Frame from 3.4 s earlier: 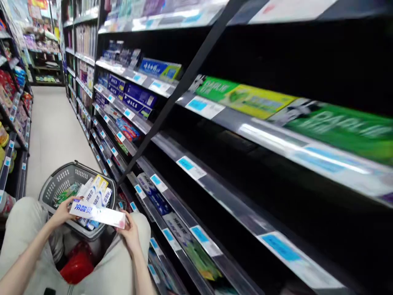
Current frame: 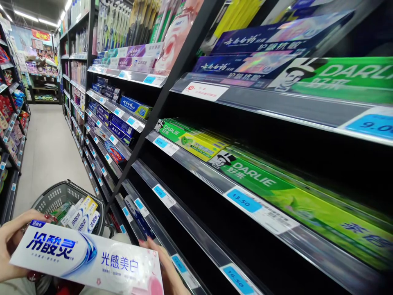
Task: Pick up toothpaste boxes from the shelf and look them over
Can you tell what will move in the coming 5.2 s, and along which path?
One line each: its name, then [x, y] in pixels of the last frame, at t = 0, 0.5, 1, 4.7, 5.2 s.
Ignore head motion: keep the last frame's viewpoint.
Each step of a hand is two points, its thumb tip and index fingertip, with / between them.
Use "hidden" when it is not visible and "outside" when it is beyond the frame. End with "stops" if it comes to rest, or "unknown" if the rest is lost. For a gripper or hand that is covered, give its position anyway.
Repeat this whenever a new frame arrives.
white and pink toothpaste box: hidden hidden [89, 262] outside outside

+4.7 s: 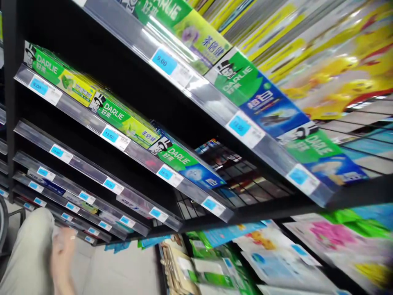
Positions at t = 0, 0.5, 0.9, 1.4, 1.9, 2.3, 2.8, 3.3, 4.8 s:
white and pink toothpaste box: [134, 203] [132, 202] [115, 216] outside outside outside outside outside outside
right hand: [62, 237]/[60, 231] [127, 203]/[128, 197] [109, 222]/[101, 216] [26, 262]/[13, 255] [38, 267]/[36, 226] [43, 254]/[36, 220] [40, 259]/[35, 221] [38, 270]/[35, 225] outside/[16, 246]

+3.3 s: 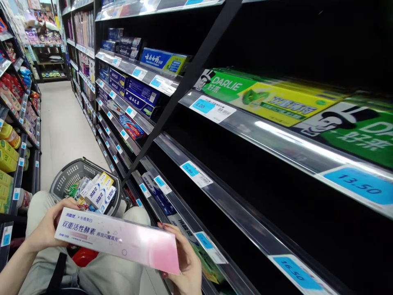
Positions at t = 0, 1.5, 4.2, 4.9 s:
white and pink toothpaste box: [117, 239] [117, 234] [92, 216] [117, 229]
left hand: [74, 244]/[75, 212] [84, 227]/[92, 204] [95, 226]/[74, 195] [75, 227]/[70, 198]
right hand: [163, 272]/[160, 228] [142, 270]/[155, 234] [123, 209]/[106, 203] [165, 238]/[155, 218]

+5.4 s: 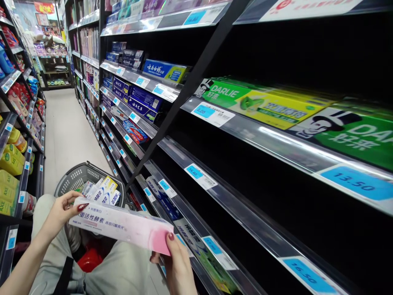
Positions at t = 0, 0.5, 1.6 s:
left hand: [85, 205]/[83, 200] [85, 204]/[86, 201] [85, 223]/[87, 203]

